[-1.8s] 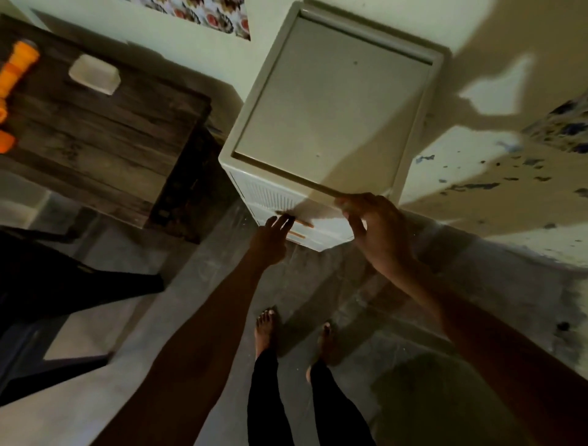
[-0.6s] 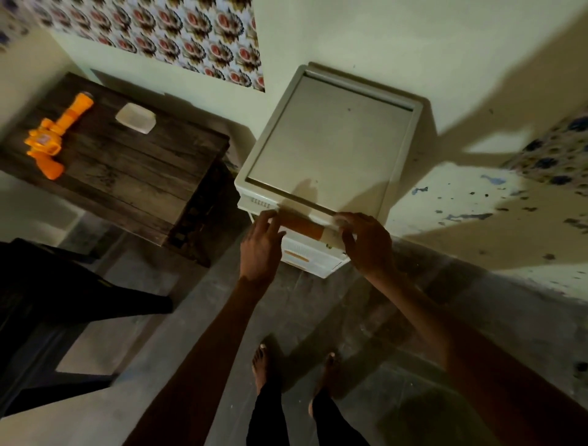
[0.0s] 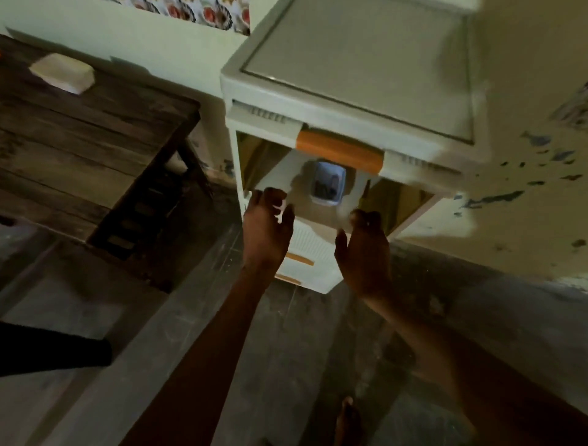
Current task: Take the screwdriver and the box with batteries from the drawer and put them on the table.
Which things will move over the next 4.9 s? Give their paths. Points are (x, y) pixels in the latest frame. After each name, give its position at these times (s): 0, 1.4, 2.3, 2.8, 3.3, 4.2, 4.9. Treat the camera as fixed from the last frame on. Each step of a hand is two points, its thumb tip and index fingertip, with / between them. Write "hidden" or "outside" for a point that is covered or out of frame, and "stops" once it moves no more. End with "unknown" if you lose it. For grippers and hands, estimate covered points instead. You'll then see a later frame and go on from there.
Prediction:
white ribbed drawer flap with orange handle: (338, 149) (338, 149) (357, 144) (328, 184) (298, 232) (304, 206) (327, 213)
small blue-rimmed battery box: (328, 183) outside (361, 45) (361, 45) (361, 45) (361, 45) (368, 34)
yellow screwdriver: (365, 196) (520, 11) (429, 86) (429, 86) (429, 86) (429, 86) (430, 67)
left hand: (291, 207)/(285, 196) outside (387, 48)/(375, 33) (354, 168)/(351, 180) (292, 273)/(298, 273) (284, 249)/(300, 204) (417, 36)/outside
right hand: (341, 227)/(351, 213) (512, 22)/(517, 41) (439, 79)/(444, 77) (434, 129)/(417, 119) (396, 191)/(413, 138) (412, 141)/(407, 130) (422, 56)/(438, 78)

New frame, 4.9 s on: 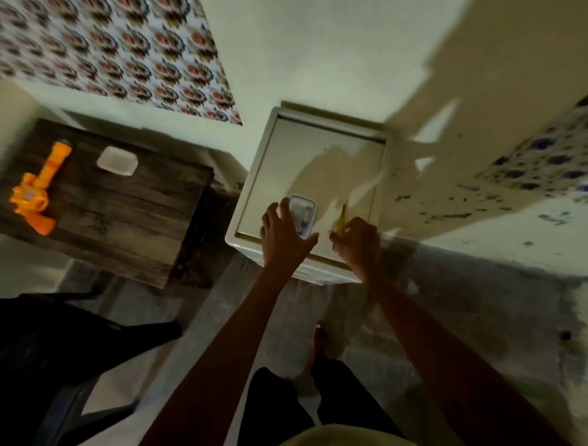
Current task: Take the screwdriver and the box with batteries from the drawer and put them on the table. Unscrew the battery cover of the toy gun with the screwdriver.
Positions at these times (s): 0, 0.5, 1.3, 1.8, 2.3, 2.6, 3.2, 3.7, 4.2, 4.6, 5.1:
small blue-rimmed battery box: (300, 216) (222, 212) (96, 209) (148, 206) (147, 206) stops
yellow screwdriver: (341, 220) (274, 219) (134, 217) (174, 212) stops
left hand: (318, 235)/(286, 201) (235, 225)/(197, 199) (98, 218)/(77, 202) (150, 215)/(137, 203) (151, 213)/(135, 202) (118, 201)/(114, 200) (11, 129)/(18, 131) (43, 145)/(42, 140) (45, 152)/(43, 148) (53, 172)/(54, 169) (11, 194)/(18, 192)
right hand: (330, 226)/(344, 229) (263, 224)/(273, 231) (121, 222)/(125, 222) (164, 215)/(166, 219) (158, 211)/(167, 216) (154, 206)/(161, 210) (55, 140)/(60, 142) (61, 145)/(66, 147) (63, 159)/(63, 158) (75, 177)/(72, 176) (32, 199)/(33, 196)

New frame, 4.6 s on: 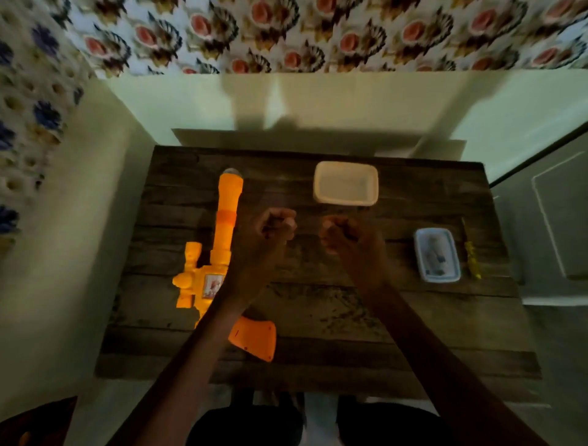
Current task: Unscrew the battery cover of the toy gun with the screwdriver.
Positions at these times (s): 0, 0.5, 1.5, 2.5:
orange toy gun: (212, 280) (212, 280) (215, 281) (271, 264)
left hand: (290, 221)/(295, 214) (263, 293)/(271, 284) (225, 351)/(231, 336) (318, 317)/(312, 307)
right hand: (326, 223)/(324, 220) (290, 291)/(286, 284) (251, 380)/(274, 351) (483, 274)/(483, 272)

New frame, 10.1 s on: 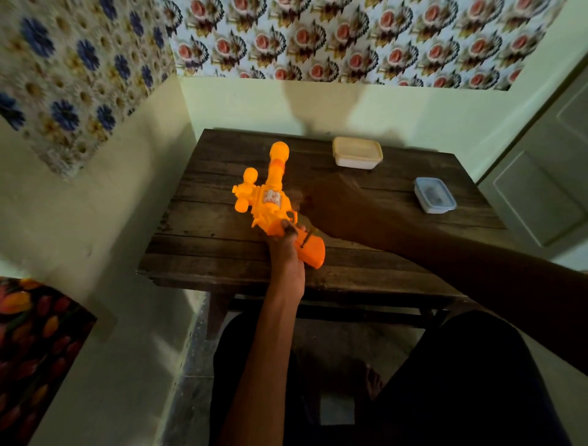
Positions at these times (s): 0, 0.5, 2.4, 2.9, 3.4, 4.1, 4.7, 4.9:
yellow screwdriver: hidden (308, 223) (313, 217) (315, 219) (333, 215) (335, 195) (362, 189) (362, 189)
orange toy gun: hidden (273, 201) (273, 202) (273, 202) (272, 201) (270, 192) (287, 171) (313, 163)

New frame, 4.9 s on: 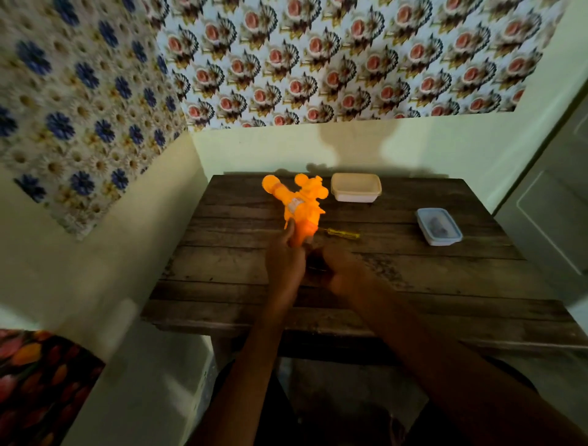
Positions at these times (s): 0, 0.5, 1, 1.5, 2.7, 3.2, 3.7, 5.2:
yellow screwdriver: (339, 234) (339, 234) (339, 234) (339, 234) (339, 234) (339, 234) (329, 238) (283, 266)
orange toy gun: (300, 206) (309, 207) (312, 210) (315, 212) (305, 202) (292, 203) (255, 223) (249, 230)
left hand: (307, 235)/(292, 218) (319, 232)/(302, 213) (323, 235)/(303, 217) (320, 240)/(309, 222) (309, 222)/(296, 206) (301, 234)/(283, 215) (272, 259)/(262, 243) (261, 266)/(259, 252)
right hand: (304, 245)/(299, 247) (310, 256)/(305, 251) (314, 252)/(310, 256) (319, 251)/(309, 249) (311, 253)/(305, 243) (325, 247)/(321, 241) (334, 242)/(333, 235) (300, 255)/(300, 256)

